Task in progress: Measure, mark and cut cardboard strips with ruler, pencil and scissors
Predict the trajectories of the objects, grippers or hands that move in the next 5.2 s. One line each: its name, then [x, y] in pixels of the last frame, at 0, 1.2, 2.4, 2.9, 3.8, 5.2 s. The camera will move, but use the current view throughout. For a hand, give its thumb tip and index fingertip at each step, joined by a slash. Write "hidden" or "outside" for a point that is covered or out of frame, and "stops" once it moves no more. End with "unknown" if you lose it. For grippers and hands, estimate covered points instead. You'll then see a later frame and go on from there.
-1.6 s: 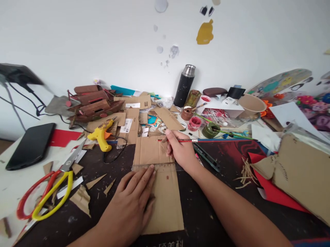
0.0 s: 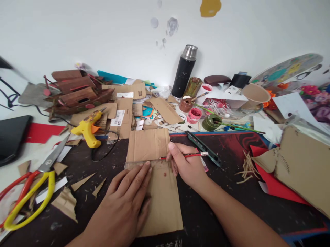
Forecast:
red pencil: [184, 156] [183, 155] [183, 155] [183, 157] [194, 153] [193, 157]
rectangular brown cardboard piece: [153, 178] [153, 178] [153, 178] [153, 178] [154, 179] [153, 162]
left hand: [154, 195]/[154, 171] [148, 191]/[155, 171] [147, 191]/[156, 170] [148, 191]/[154, 170] [151, 199]/[155, 177] [159, 209]/[156, 174]
right hand: [168, 143]/[168, 162] [169, 142]/[168, 160] [168, 142]/[168, 160] [167, 144]/[167, 162] [179, 139]/[173, 155] [176, 143]/[172, 158]

